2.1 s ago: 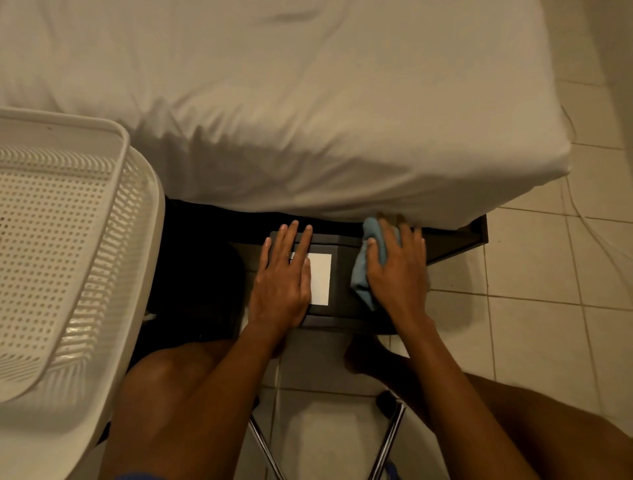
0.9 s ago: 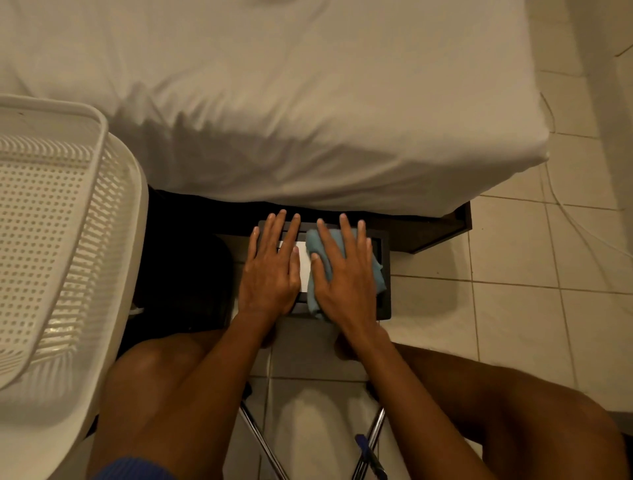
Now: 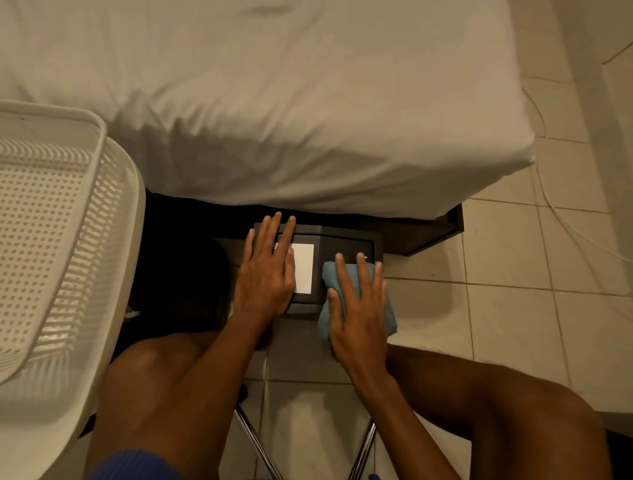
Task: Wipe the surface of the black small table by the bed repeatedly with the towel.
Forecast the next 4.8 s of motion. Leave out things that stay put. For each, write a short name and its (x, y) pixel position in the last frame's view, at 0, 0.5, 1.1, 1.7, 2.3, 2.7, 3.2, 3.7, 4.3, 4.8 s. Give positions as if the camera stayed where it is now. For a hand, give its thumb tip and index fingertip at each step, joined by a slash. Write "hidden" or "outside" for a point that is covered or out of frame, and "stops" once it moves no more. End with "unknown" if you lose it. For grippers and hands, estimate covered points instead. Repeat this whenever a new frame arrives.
blue towel: (356, 301) (346, 260) (359, 302) (358, 259) (346, 294) (345, 256) (364, 284) (340, 267) (366, 278) (350, 292)
right hand: (332, 290)/(343, 258) (321, 244)/(333, 213) (342, 292)/(359, 261) (337, 242)/(352, 215) (321, 282)/(334, 250) (320, 239)/(335, 209) (353, 271)/(374, 244) (315, 252)/(332, 221) (351, 262)/(374, 234) (326, 280)/(345, 250)

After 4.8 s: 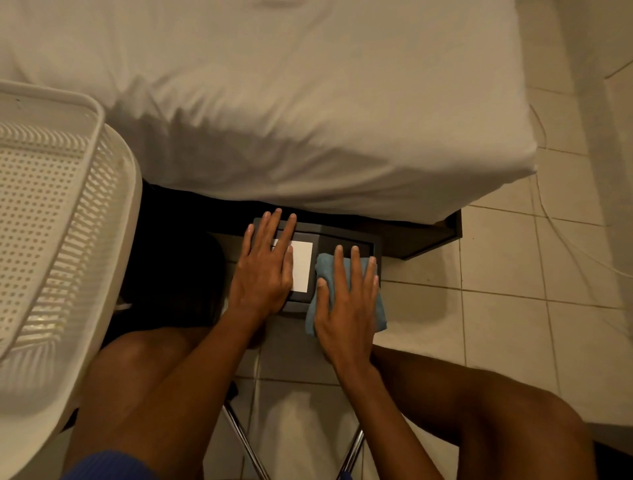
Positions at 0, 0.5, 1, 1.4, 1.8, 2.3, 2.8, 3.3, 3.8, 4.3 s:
blue towel: (346, 294) (368, 258) (360, 304) (336, 279) (367, 256) (352, 303) (345, 263) (326, 292) (330, 295) (332, 294)
left hand: (288, 249)/(287, 214) (286, 248)/(287, 215) (285, 247)/(286, 215) (284, 249)/(286, 216) (285, 247)/(287, 214) (285, 247)/(286, 215) (286, 248)/(287, 214) (290, 246)/(289, 215) (330, 265)/(318, 250) (321, 267)/(319, 260)
right hand: (323, 280)/(343, 251) (353, 235)/(373, 213) (343, 290)/(367, 261) (309, 264)/(327, 232) (349, 238)/(367, 214) (331, 290)/(352, 262) (321, 249)/(344, 219) (354, 276)/(357, 251) (348, 275)/(351, 255) (346, 271)/(357, 252)

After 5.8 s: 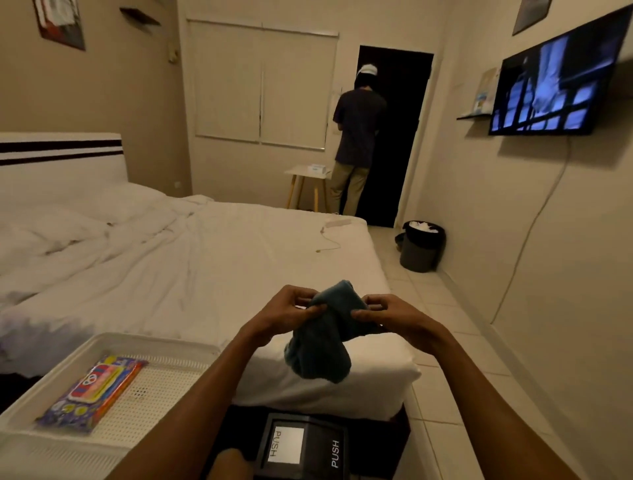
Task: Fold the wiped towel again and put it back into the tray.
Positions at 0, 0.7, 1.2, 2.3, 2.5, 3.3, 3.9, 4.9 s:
blue towel: (326, 331) (218, 295) (157, 310) (158, 388) (154, 398) (157, 417) (158, 406) (162, 396)
left hand: (325, 304)/(330, 303) (213, 256)/(222, 253) (146, 282)/(154, 278) (138, 390)/(150, 378) (114, 433)/(129, 422) (139, 408)/(123, 402) (154, 370)/(149, 366) (149, 413)/(147, 415)
right hand: (352, 310)/(353, 313) (240, 273)/(241, 274) (178, 287)/(181, 285) (172, 387)/(171, 381) (163, 431)/(160, 419) (184, 374)/(191, 370) (193, 373)/(198, 362) (195, 366)/(190, 368)

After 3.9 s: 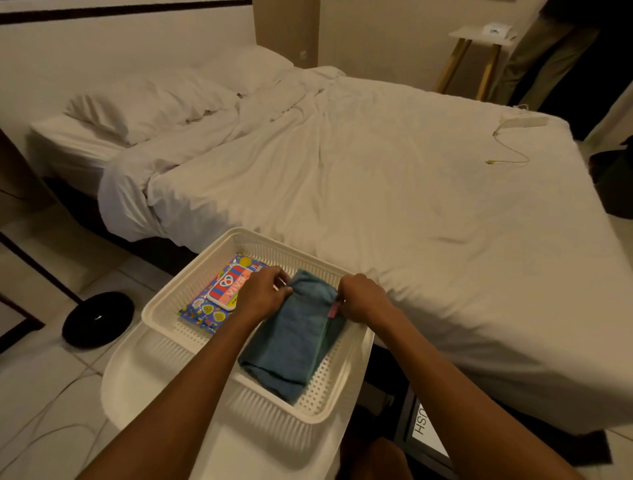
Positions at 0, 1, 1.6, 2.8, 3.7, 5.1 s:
left hand: (291, 290)/(285, 283) (291, 357)/(287, 353) (282, 383)/(279, 387) (310, 295)/(302, 285) (294, 294)/(297, 282) (281, 326)/(286, 317)
right hand: (336, 309)/(341, 295) (340, 302)/(333, 302) (351, 316)/(345, 314) (343, 303)/(342, 296) (328, 309)/(335, 295) (317, 333)/(314, 331)

